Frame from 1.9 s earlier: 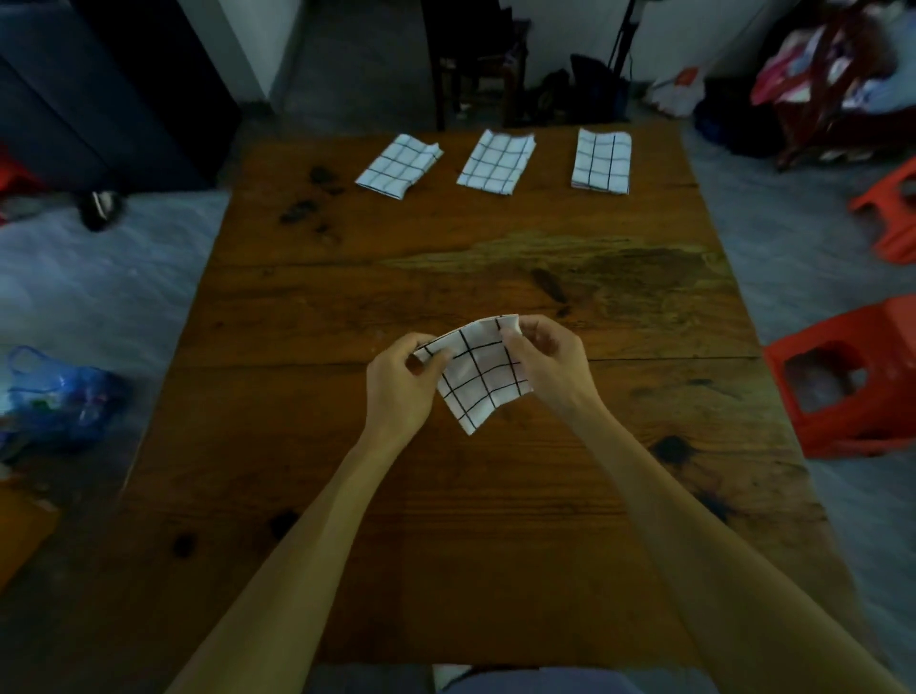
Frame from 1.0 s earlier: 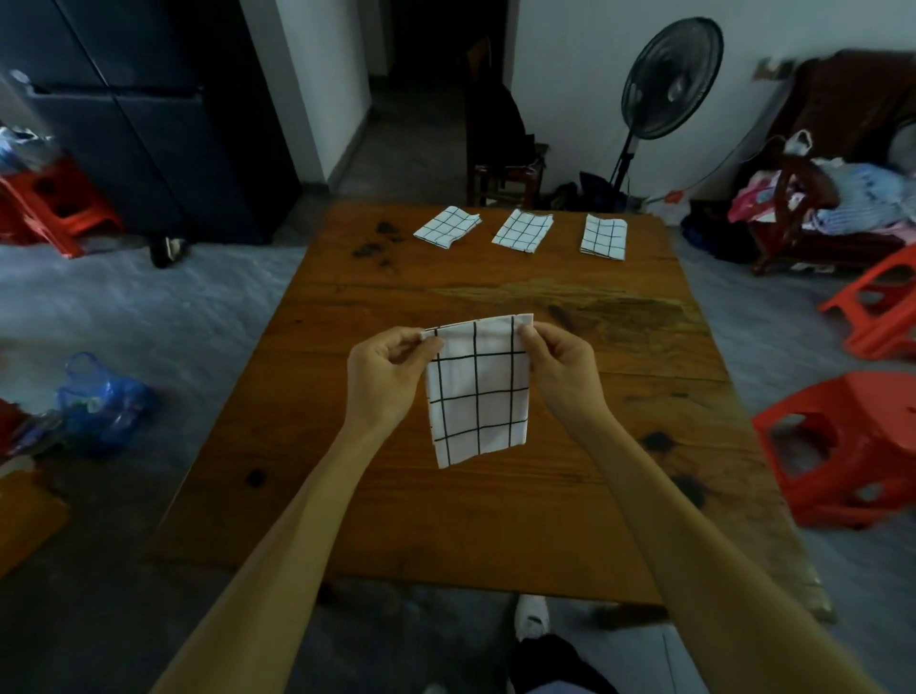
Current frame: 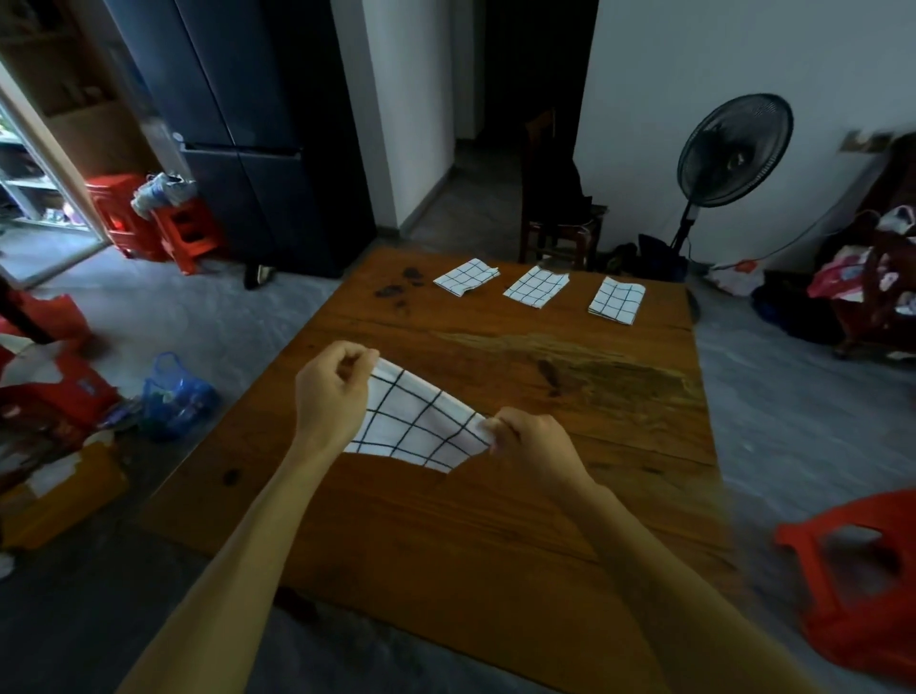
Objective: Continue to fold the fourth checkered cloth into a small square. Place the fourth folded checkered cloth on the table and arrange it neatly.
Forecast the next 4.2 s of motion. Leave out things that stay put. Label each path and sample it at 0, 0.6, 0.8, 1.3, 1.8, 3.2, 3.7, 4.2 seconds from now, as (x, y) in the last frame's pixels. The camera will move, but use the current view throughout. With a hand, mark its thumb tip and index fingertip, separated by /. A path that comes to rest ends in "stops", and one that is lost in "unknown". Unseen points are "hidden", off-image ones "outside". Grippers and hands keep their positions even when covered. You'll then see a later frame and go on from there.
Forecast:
white checkered cloth: (415, 421) (332, 479) (244, 472) outside outside (169, 215) (275, 177) (344, 173)
left hand: (368, 347)/(372, 358) (311, 422)/(307, 419) (196, 474)/(187, 460) outside outside (158, 205)/(160, 199) (271, 165)/(276, 160) (350, 166)/(364, 157)
right hand: (489, 419)/(493, 441) (347, 434)/(340, 437) (267, 430)/(259, 441) outside outside (171, 203)/(199, 202) (280, 174)/(291, 171) (347, 174)/(356, 172)

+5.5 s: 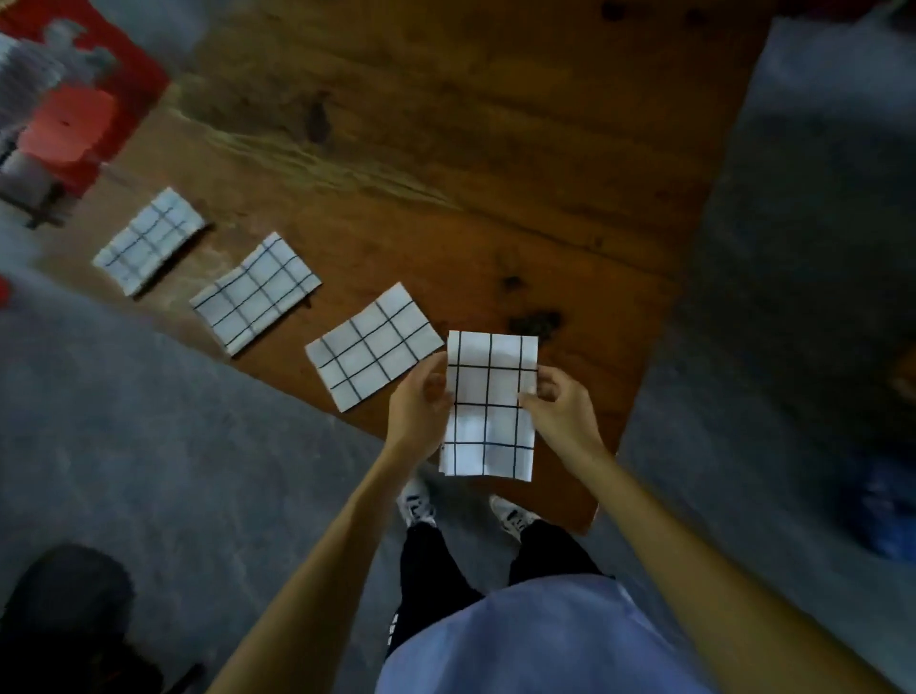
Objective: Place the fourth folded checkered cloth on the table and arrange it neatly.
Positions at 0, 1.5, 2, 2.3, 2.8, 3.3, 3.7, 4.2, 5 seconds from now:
white checkered cloth: (255, 293) (255, 293) (255, 293) (256, 288) (268, 298) (273, 286) (269, 283) (261, 279) (261, 279)
left hand: (449, 387)/(456, 358) (346, 329)/(352, 310) (345, 330)/(351, 319) (279, 298)/(281, 283) (230, 273)/(236, 256) (237, 268)/(242, 249) (221, 258)/(219, 236) (131, 248)/(140, 228) (134, 244)/(139, 228)
right hand: (519, 390)/(528, 367) (381, 353)/(411, 325) (379, 359)/(405, 336) (344, 346)/(371, 322) (260, 311)/(297, 291) (269, 286)/(302, 264) (265, 285)/(294, 261) (139, 257)/(165, 235) (151, 253)/(179, 229)

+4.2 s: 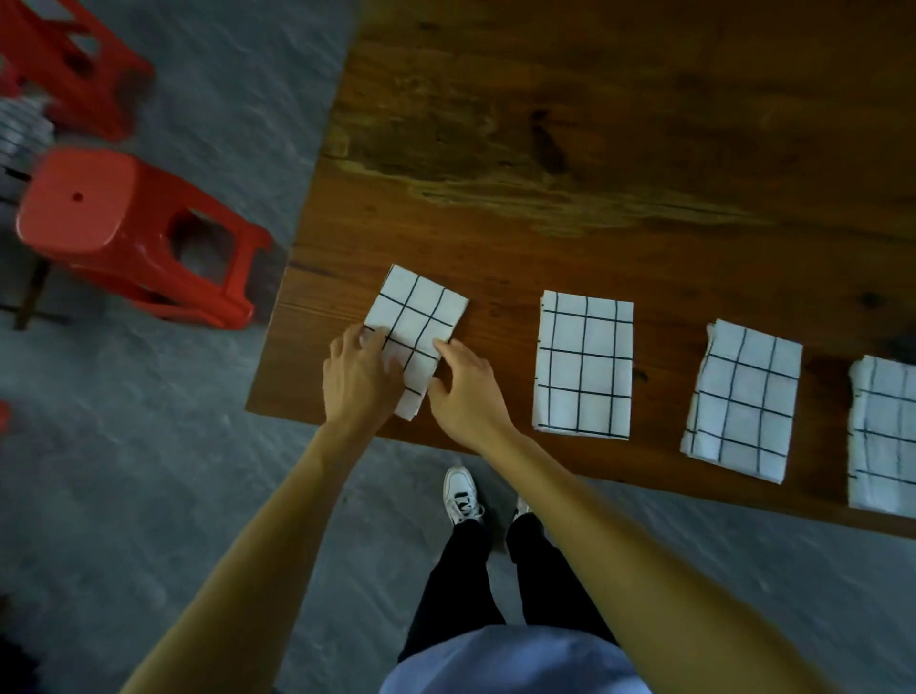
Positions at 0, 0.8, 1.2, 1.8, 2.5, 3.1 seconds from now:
left hand: (388, 361)/(382, 332) (388, 354)/(378, 331) (512, 358)/(507, 330) (590, 358)/(579, 327) (729, 392)/(714, 361) (891, 417)/(880, 388)
right hand: (431, 374)/(436, 335) (426, 362)/(439, 322) (566, 356)/(579, 324) (643, 377)/(662, 344) (732, 392)/(758, 357) (871, 441)/(882, 411)

